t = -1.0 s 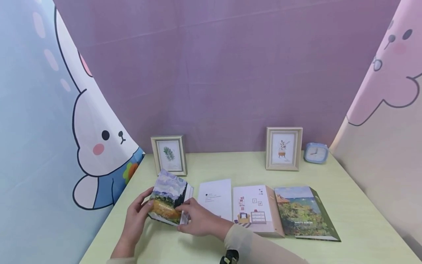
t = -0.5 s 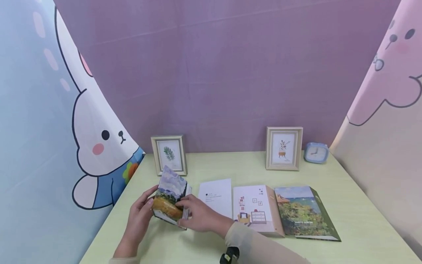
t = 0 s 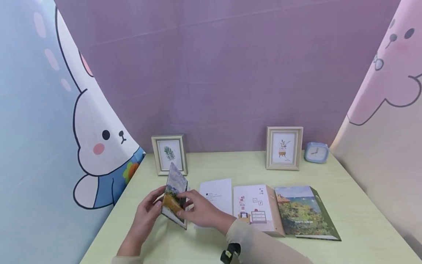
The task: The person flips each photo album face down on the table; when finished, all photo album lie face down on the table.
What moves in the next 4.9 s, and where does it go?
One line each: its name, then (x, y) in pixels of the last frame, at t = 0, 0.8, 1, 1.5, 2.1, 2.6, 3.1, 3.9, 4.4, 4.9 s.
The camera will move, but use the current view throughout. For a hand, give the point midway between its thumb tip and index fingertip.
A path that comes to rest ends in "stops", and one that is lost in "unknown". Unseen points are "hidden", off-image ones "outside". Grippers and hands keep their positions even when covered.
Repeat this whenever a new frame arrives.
photo album with wheat field painting cover and green spine: (175, 197) (177, 198) (179, 197) (179, 198) (179, 198) (178, 198) (178, 199) (177, 202) (177, 203) (177, 205)
left hand: (161, 194) (166, 196) (170, 199) (170, 200) (170, 200) (170, 200) (171, 202) (173, 207) (173, 208) (174, 212)
right hand: (175, 205) (180, 193) (182, 192) (183, 192) (185, 190) (185, 191) (187, 197) (190, 206) (188, 211) (187, 213)

